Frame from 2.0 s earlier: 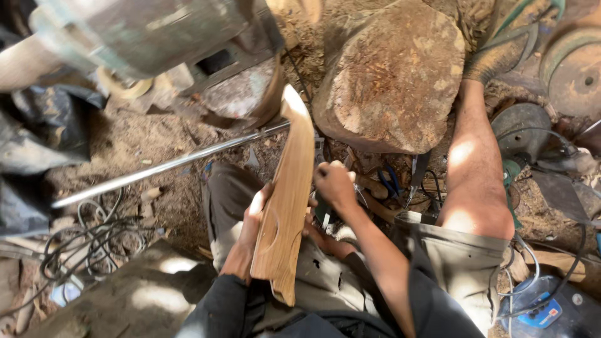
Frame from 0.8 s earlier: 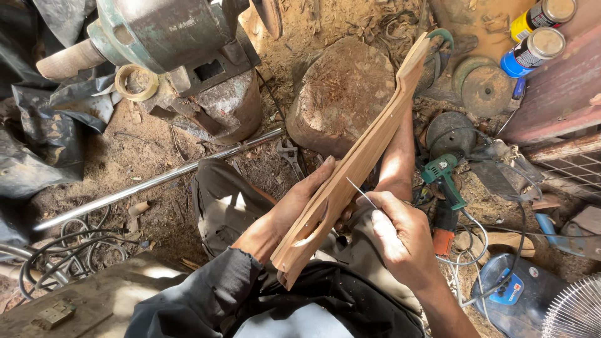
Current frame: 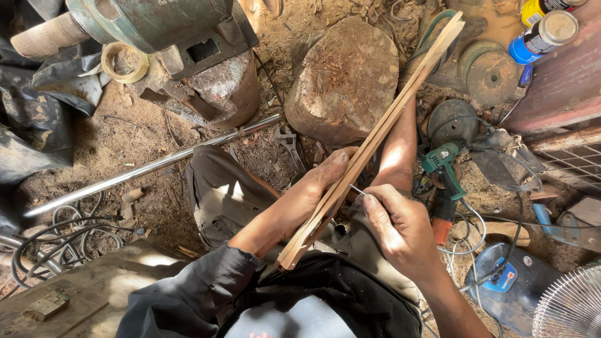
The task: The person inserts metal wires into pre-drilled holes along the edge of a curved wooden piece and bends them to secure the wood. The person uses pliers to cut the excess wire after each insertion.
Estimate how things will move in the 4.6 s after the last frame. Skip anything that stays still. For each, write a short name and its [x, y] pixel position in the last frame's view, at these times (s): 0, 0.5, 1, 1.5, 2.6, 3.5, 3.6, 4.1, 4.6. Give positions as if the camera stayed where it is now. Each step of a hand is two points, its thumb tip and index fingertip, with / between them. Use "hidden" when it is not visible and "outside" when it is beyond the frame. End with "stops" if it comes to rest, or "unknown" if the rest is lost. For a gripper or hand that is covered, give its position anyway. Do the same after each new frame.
curved wooden piece: [366, 152] [368, 154] [368, 145] [371, 155] [404, 147] [417, 144] [412, 142] [395, 179] [398, 176]
thin metal wire: [358, 191] [360, 192] [361, 192] [362, 194] [373, 219] [412, 203] [416, 201] [438, 192] [400, 138]
left hand: [344, 155]/[367, 154] [345, 156]/[370, 156] [343, 162]/[364, 154] [346, 164]/[368, 166] [355, 181]/[379, 175] [355, 199]/[380, 174] [365, 195]/[385, 163] [368, 250]/[384, 189] [365, 254]/[381, 187]
right hand: [367, 200]/[364, 199] [367, 202]/[366, 199] [369, 201]/[365, 201] [366, 197]/[364, 193] [379, 232]/[368, 231] [375, 238]/[376, 253] [382, 233]/[379, 253] [389, 243]/[393, 256] [374, 243]/[395, 256]

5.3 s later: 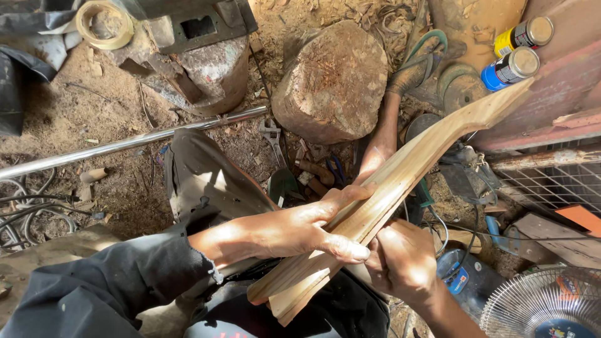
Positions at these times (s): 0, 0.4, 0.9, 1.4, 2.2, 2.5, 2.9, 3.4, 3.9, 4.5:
curved wooden piece: [390, 186] [389, 178] [275, 93] [229, 122] [249, 120] [271, 124] [325, 148] [322, 149] [323, 154] [323, 158]
blue-handled pliers: [335, 169] [335, 169] hidden hidden [345, 172] [420, 217] [381, 247] [376, 228] stops
thin metal wire: [406, 210] [383, 161] [355, 101] [285, 94] [299, 80] [358, 96] [385, 124] [401, 109] [394, 112] [391, 115]
left hand: [365, 258]/[372, 192] [367, 240]/[370, 185] [327, 155]/[309, 115] [263, 136]/[265, 130] [276, 136]/[274, 106] [323, 139]/[316, 118] [357, 158]/[361, 153] [368, 165]/[367, 139] [357, 173]/[361, 160] [354, 178]/[355, 164]
right hand: [375, 238]/[373, 241] [383, 238]/[360, 223] [360, 172]/[358, 163] [333, 172]/[329, 169] [347, 182]/[360, 170] [406, 222]/[405, 206] [382, 254]/[363, 236] [379, 263]/[364, 245] [384, 248]/[363, 241] [386, 235]/[355, 239]

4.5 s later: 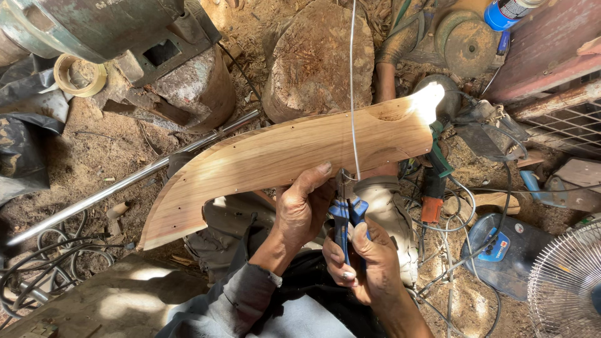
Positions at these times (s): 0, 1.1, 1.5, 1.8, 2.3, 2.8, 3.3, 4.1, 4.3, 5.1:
curved wooden piece: [286, 155] [261, 202] [277, 199] [278, 192] [277, 174] [306, 169] [323, 178] [322, 172] [317, 175] [336, 138]
blue-handled pliers: [347, 216] [361, 125] [327, 101] stops
thin metal wire: [352, 92] [341, 144] [338, 157] [344, 168] [349, 166] [343, 114] [321, 170] [321, 177] [313, 176] [328, 273]
left hand: [320, 169]/[324, 153] [252, 164]/[285, 163] [257, 167]/[296, 170] [262, 162]/[293, 157] [260, 148]/[294, 155] [291, 137]/[328, 159] [310, 147]/[346, 175] [310, 155]/[335, 155] [313, 149]/[340, 154] [308, 168]/[330, 132]
right hand: [367, 221]/[338, 228] [355, 131]/[360, 136] [348, 116]/[355, 111] [332, 195]/[332, 193] [321, 192]/[323, 187] [330, 168]/[333, 161] [337, 182]/[338, 176] [348, 195]/[341, 174] [358, 197]/[345, 170] [355, 203]/[339, 197]

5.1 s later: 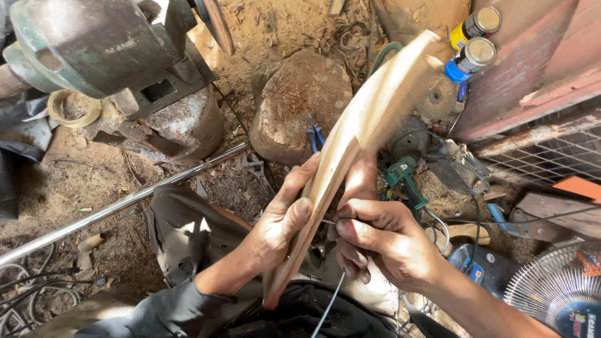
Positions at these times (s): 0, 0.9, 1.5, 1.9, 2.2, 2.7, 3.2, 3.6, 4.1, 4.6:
curved wooden piece: [331, 174] [325, 196] [342, 201] [338, 204] [332, 206] [213, 175] [214, 176] [251, 175] [271, 174] [290, 168]
blue-handled pliers: [315, 134] [315, 134] [315, 134] [315, 134] [315, 134] [315, 134] [325, 142] [331, 196] [328, 205] [321, 230]
thin metal wire: [331, 300] [322, 216] [336, 230] [339, 228] [349, 278] [271, 200] [217, 146] [267, 137] [303, 137] [318, 127]
left hand: [305, 201]/[324, 168] [307, 187]/[328, 181] [338, 250]/[344, 190] [338, 252]/[335, 182] [332, 247]/[327, 183] [251, 188]/[260, 171] [194, 171]/[223, 164] [247, 166]/[271, 160] [278, 171]/[296, 166] [277, 172]/[322, 174]
right hand: [348, 235]/[332, 228] [341, 231]/[331, 212] [362, 229]/[361, 218] [369, 229]/[353, 224] [356, 228]/[347, 217] [323, 192]/[312, 166] [310, 157]/[317, 147] [328, 212]/[337, 201] [346, 233]/[345, 213] [338, 243]/[315, 242]

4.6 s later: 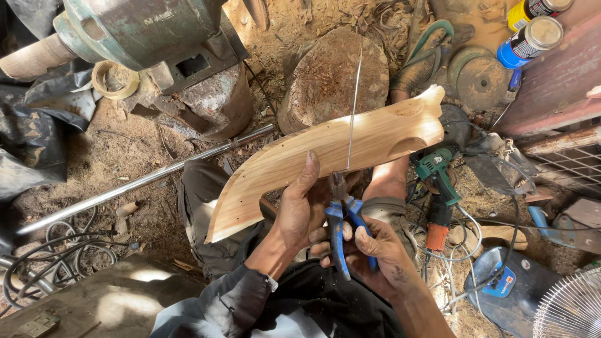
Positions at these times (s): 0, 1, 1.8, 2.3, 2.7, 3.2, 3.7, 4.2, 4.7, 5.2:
curved wooden piece: [319, 150] [288, 141] [180, 150] [266, 113] [268, 112] [302, 93] [303, 144] [294, 161] [300, 156] [354, 168]
blue-handled pliers: [346, 218] [336, 223] [355, 105] stops
thin metal wire: [354, 108] hidden hidden hidden hidden [338, 44] [325, 81] [358, 142] [428, 136] [433, 113]
left hand: [305, 153]/[351, 159] [270, 146]/[302, 138] [213, 149]/[210, 127] [278, 84]/[276, 88] [274, 86]/[278, 90] [315, 97]/[316, 85] [315, 140]/[335, 122] [293, 161]/[331, 137] [287, 105]/[339, 121] [360, 111]/[395, 162]
right hand: [363, 233]/[338, 229] [354, 230]/[321, 236] [347, 120]/[364, 106] [333, 111]/[334, 108] [333, 118]/[332, 117] [334, 119]/[313, 126] [377, 148]/[372, 150] [374, 145]/[361, 143] [452, 142]/[433, 135] [446, 120]/[454, 109]

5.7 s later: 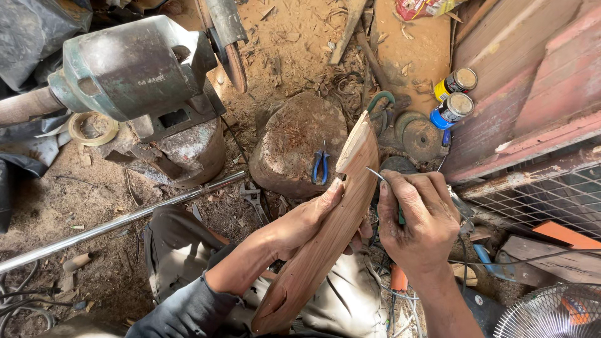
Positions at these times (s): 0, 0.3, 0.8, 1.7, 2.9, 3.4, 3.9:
curved wooden piece: [329, 230] [331, 236] [332, 246] [334, 254] [319, 255] stops
thin metal wire: [377, 176] [378, 186] [452, 141] [381, 222] [357, 214] [331, 282] [423, 139]
left hand: [335, 178]/[365, 218] [339, 199]/[365, 200] [356, 222]/[364, 183] [358, 237]/[371, 211] [339, 236]/[349, 206] [335, 231]/[345, 200] [338, 235]/[349, 203]
right hand: [385, 182]/[386, 173] [386, 200]/[385, 184] [391, 218]/[384, 197] [390, 235]/[377, 228] [370, 231]/[365, 217] [361, 223]/[353, 223] [394, 240]/[376, 217]

